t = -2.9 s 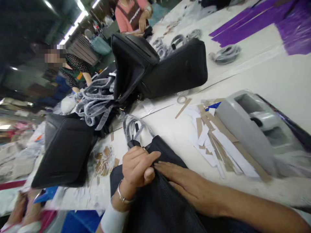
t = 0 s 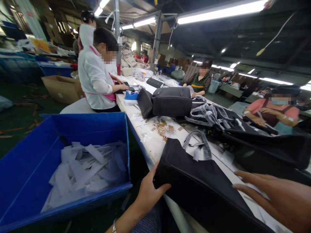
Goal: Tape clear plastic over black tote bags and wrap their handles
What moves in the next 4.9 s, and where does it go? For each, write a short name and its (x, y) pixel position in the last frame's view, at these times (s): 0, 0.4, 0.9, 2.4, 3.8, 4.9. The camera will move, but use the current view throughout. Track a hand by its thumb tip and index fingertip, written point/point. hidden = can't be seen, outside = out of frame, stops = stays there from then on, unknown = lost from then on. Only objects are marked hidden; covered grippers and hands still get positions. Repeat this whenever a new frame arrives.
black tote bag: (202, 184) (187, 167) (183, 158) (187, 166) (179, 170) (202, 192)
left hand: (170, 185)/(161, 160) (173, 191)/(162, 159) (165, 158)/(176, 167) (175, 148)/(169, 140) (166, 177)/(163, 172) (169, 174)/(163, 163)
right hand: (236, 184)/(234, 172) (173, 157)/(167, 148) (186, 154)/(184, 155) (181, 146)/(177, 139) (162, 152)/(166, 154) (237, 192)/(221, 184)

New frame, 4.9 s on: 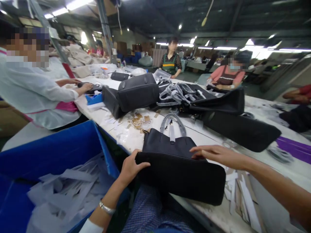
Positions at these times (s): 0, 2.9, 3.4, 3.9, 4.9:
black tote bag: (179, 165) hidden (187, 155) (188, 164) (179, 167)

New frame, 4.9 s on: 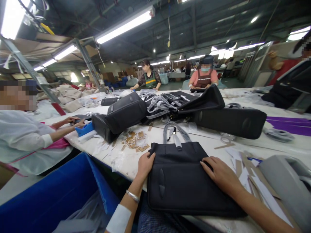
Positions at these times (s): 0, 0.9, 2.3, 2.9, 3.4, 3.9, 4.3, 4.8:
black tote bag: (185, 178) (188, 167) (185, 160) (186, 168) (191, 172) (192, 180) (198, 179) (191, 181)
long translucent plastic strip: hidden hidden hidden (133, 140) (158, 127) (163, 140) (169, 157) (115, 186)
left hand: (154, 152)/(153, 158) (175, 168)/(177, 161) unknown
right hand: (202, 164)/(202, 162) (154, 134)/(151, 133) (158, 139)/(154, 138) (156, 135)/(152, 139) (158, 136)/(155, 136) unknown

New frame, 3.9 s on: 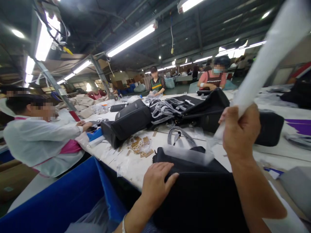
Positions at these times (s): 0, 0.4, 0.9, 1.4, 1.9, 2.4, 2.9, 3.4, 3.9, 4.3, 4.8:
black tote bag: (197, 191) (204, 190) (197, 191) (197, 194) (199, 197) (203, 196) (201, 194) (196, 190) (196, 194) stops
long translucent plastic strip: (165, 147) (171, 164) (117, 192) (118, 219) (118, 219) (118, 219) (118, 219) (118, 219) (118, 219) (178, 175) (162, 193)
left hand: (170, 171)/(169, 162) (178, 185)/(174, 177) (167, 181)/(165, 169) (159, 188)/(152, 173) (164, 186)/(163, 173) (160, 198)/(152, 185) (160, 198)/(153, 187) (159, 192)/(151, 175) (161, 194)/(154, 179) (161, 194)/(155, 179) (163, 191)/(159, 178)

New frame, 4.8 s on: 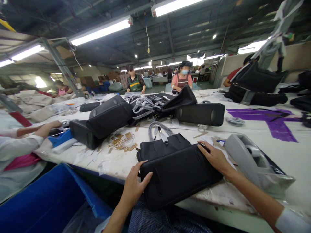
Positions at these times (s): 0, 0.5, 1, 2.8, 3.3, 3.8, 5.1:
black tote bag: (176, 170) (175, 170) (175, 169) (170, 155) (160, 126) (174, 162) (173, 165)
long translucent plastic strip: (150, 173) (134, 196) (113, 226) hidden (131, 52) (124, 179) (147, 147)
left hand: (150, 172)/(145, 163) (150, 172)/(148, 163) (146, 178)/(139, 168) (169, 160)/(163, 147) (157, 137)/(160, 127) unknown
right hand: (200, 146)/(198, 143) (197, 146)/(195, 145) (197, 146)/(195, 146) (175, 153)/(169, 145) (165, 126)/(162, 112) (165, 157)/(162, 149) (166, 160)/(162, 151)

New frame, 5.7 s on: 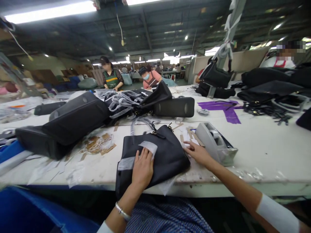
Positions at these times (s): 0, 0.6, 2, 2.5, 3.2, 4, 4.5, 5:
black tote bag: (153, 161) (151, 159) (150, 160) (151, 160) (151, 159) (154, 156) (156, 155) (154, 158)
long translucent plastic strip: (138, 155) (139, 156) (137, 156) (139, 153) (142, 153) (149, 153) stops
narrow white paper strip: hidden (214, 133) (195, 140) hidden hidden hidden hidden hidden
left hand: (152, 158)/(154, 152) (151, 158)/(153, 151) (151, 158)/(153, 152) (149, 156)/(151, 150) (138, 151)/(138, 143) (162, 146)/(165, 138) (166, 152)/(172, 143) (168, 154)/(172, 143)
right hand: (185, 148)/(183, 144) (214, 132)/(215, 129) (198, 133)/(195, 132) (167, 129)/(161, 125) (150, 160)/(144, 149) (151, 170)/(143, 162) (144, 180)/(143, 164) (178, 151)/(179, 150)

